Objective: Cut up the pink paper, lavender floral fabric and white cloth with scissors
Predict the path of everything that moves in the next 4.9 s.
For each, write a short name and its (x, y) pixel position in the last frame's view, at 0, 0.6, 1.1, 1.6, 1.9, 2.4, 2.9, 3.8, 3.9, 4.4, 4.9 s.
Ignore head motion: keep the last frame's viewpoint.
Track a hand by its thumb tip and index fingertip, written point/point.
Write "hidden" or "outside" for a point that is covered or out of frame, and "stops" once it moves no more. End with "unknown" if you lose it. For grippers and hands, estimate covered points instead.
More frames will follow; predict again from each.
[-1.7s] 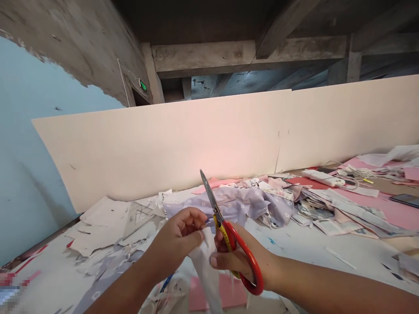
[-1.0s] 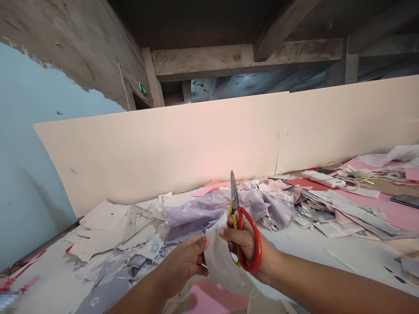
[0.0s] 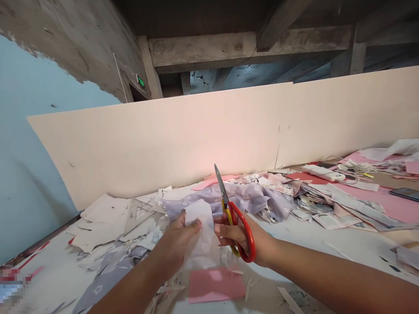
red and yellow handled scissors: (227, 207) (227, 210) (229, 206) (240, 195) (240, 190) (234, 211) (236, 208) (228, 176) (226, 172) (220, 170) (221, 173)
white cloth piece: (202, 234) (215, 251) (215, 241) (221, 230) (223, 222) (225, 251) (231, 255) (222, 229) (222, 228) (217, 212) (219, 214)
pink paper rectangle: (216, 285) (216, 285) (216, 285) (216, 285) (214, 289) (212, 234) (218, 250) (205, 219) (203, 216) (206, 207) (206, 210)
left hand: (204, 220)/(205, 209) (211, 227)/(215, 222) (219, 246)/(217, 217) (211, 291)/(215, 260) (205, 302)/(207, 288) (218, 232)/(219, 228) (211, 228)/(209, 226) (201, 196)/(195, 190) (202, 193)/(197, 189) stops
right hand: (215, 232)/(221, 224) (219, 235)/(227, 222) (217, 224)/(227, 219) (226, 210)/(234, 203) (228, 210)/(235, 199) (223, 231)/(229, 220) (220, 225)/(230, 222) (210, 195)/(224, 192) (208, 191)/(221, 186) (206, 186)/(216, 180) (207, 189)/(218, 182)

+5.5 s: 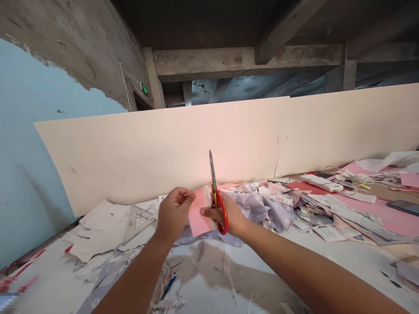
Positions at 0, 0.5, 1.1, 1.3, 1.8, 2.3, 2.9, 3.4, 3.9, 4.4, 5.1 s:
red and yellow handled scissors: (215, 193) (210, 196) (216, 192) (221, 186) (219, 190) (217, 190) (220, 189) (221, 188) (218, 186) (206, 209) (208, 204)
white cloth piece: (208, 200) (204, 205) (213, 222) (217, 219) (223, 220) (224, 218) (222, 217) (221, 217) (201, 232) (210, 255) (210, 249)
pink paper rectangle: (200, 212) (193, 207) (199, 207) (201, 205) (201, 210) (201, 211) (201, 207) (200, 206) (190, 214) (195, 229) (196, 224)
left hand: (195, 194)/(191, 196) (188, 190)/(183, 191) (187, 204)/(184, 201) (190, 203)/(186, 200) (189, 210)/(188, 204) (190, 206)/(185, 202) (189, 201)/(186, 204) (188, 199)/(184, 203) (177, 204)/(173, 206) (184, 217)/(179, 216) (187, 207)/(185, 207)
right hand: (201, 213)/(215, 206) (198, 219)/(212, 213) (214, 211)/(222, 201) (218, 204)/(225, 195) (217, 208)/(225, 197) (216, 207)/(224, 198) (216, 202)/(225, 197) (215, 202)/(225, 198) (215, 195)/(218, 199) (200, 233)/(213, 217) (201, 229)/(213, 211)

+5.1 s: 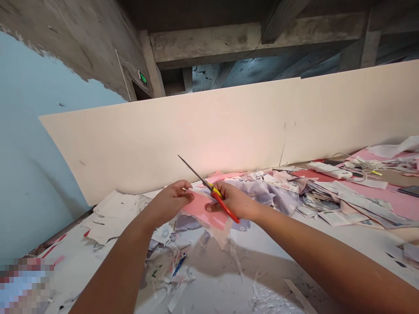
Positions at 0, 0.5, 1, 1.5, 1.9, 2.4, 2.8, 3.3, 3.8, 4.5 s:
red and yellow handled scissors: (213, 191) (214, 186) (219, 181) (218, 184) (218, 186) (220, 185) (216, 185) (208, 200) (207, 204) (207, 205)
white cloth piece: (217, 232) (216, 226) (215, 219) (211, 222) (209, 223) (210, 223) (197, 203) (188, 204) (192, 205) (192, 211)
pink paper rectangle: (203, 209) (202, 205) (203, 194) (201, 196) (202, 196) (203, 198) (183, 186) (172, 187) (177, 187) (183, 188)
left hand: (193, 194)/(192, 194) (191, 191)/(190, 195) (187, 182)/(195, 183) (206, 184)/(205, 183) (204, 184)/(206, 180) (207, 184)/(209, 181) (182, 174)/(183, 174) (172, 173)/(171, 173) (176, 174)/(172, 174) (179, 176)/(175, 181)
right hand: (208, 213)/(219, 198) (206, 206)/(218, 194) (209, 198)/(221, 188) (206, 198)/(219, 193) (206, 198)/(217, 193) (205, 203)/(217, 192) (207, 195)/(211, 194) (199, 214)/(208, 209) (200, 217)/(209, 216) (200, 212)/(211, 217)

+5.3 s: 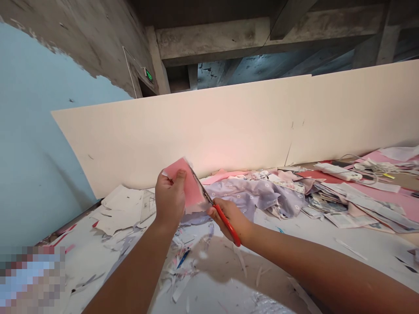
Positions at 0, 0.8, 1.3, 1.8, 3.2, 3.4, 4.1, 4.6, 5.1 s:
red and yellow handled scissors: (212, 202) (208, 207) (206, 207) hidden (209, 204) (208, 207) (211, 201) (212, 199) (220, 189)
white cloth piece: (197, 208) (195, 209) (192, 208) (193, 209) (197, 210) (197, 210) (202, 216) stops
pink paper rectangle: (187, 183) (186, 184) (181, 183) (183, 183) (187, 184) (187, 185) (193, 189) stops
left hand: (183, 170)/(179, 177) (181, 169)/(178, 176) (177, 168)/(173, 172) (178, 169)/(175, 175) (182, 170)/(177, 180) (182, 171)/(177, 180) (192, 174)/(189, 178) stops
right hand: (205, 209)/(217, 217) (209, 211)/(208, 222) (208, 215)/(206, 224) unknown

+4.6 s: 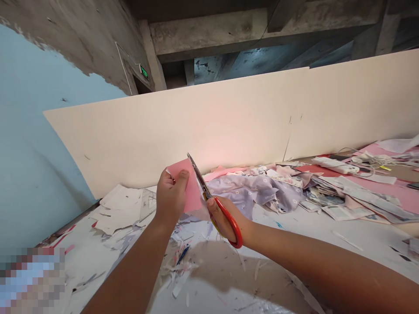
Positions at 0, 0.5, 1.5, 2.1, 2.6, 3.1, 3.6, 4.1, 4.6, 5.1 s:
red and yellow handled scissors: (209, 196) (216, 186) (232, 166) (233, 164) (226, 173) (214, 188) (214, 190) (216, 193) (208, 211) (210, 208)
white cloth piece: (200, 212) (201, 213) (207, 178) (223, 217) (217, 223) (234, 234) (228, 232) (240, 229) (243, 242) (243, 241)
pink paper rectangle: (190, 186) (190, 186) (212, 204) (210, 204) (211, 198) (210, 216) (207, 213) (211, 219) (211, 242) (211, 240)
left hand: (187, 171)/(183, 175) (189, 172)/(185, 177) (212, 186)/(209, 188) (210, 185)/(206, 191) (206, 182)/(202, 187) (201, 194)/(197, 198) (193, 198)/(190, 200) (194, 215)/(193, 215) (198, 234)/(208, 230) (199, 234)/(200, 235)
right hand: (208, 199)/(216, 216) (212, 187)/(213, 205) (217, 187)/(225, 184) (219, 184)/(226, 181) (214, 193)/(222, 188) (219, 215)/(223, 204) (217, 221)/(223, 207) (227, 220)/(227, 209) (229, 240)/(224, 228) (230, 237)/(224, 225)

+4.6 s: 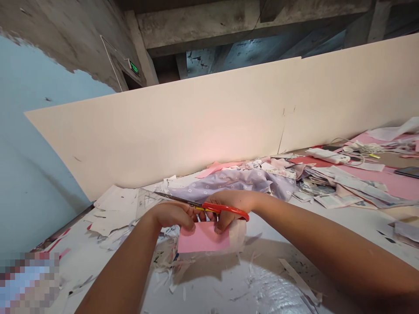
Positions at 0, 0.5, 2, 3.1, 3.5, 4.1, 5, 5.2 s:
red and yellow handled scissors: (201, 207) (203, 204) (209, 199) (205, 186) (222, 174) (227, 167) (226, 175) (228, 176)
white cloth piece: (236, 235) (236, 235) (231, 235) (191, 189) (205, 208) (208, 175) (207, 184) (208, 184)
pink paper rectangle: (204, 237) (205, 236) (205, 235) (181, 178) (199, 192) (210, 201) (213, 210) (213, 209)
left hand: (191, 231)/(201, 226) (192, 231)/(194, 231) (200, 232)/(201, 230) (182, 178)/(181, 171) (200, 192)/(202, 179) (205, 195)/(208, 189) (213, 204)/(215, 195) (215, 206)/(217, 196)
right hand: (222, 234)/(218, 223) (223, 232)/(218, 220) (227, 223)/(224, 206) (202, 192)/(210, 196) (205, 178)/(213, 187) (214, 185)/(222, 176) (215, 193)/(220, 184) (216, 191)/(222, 182)

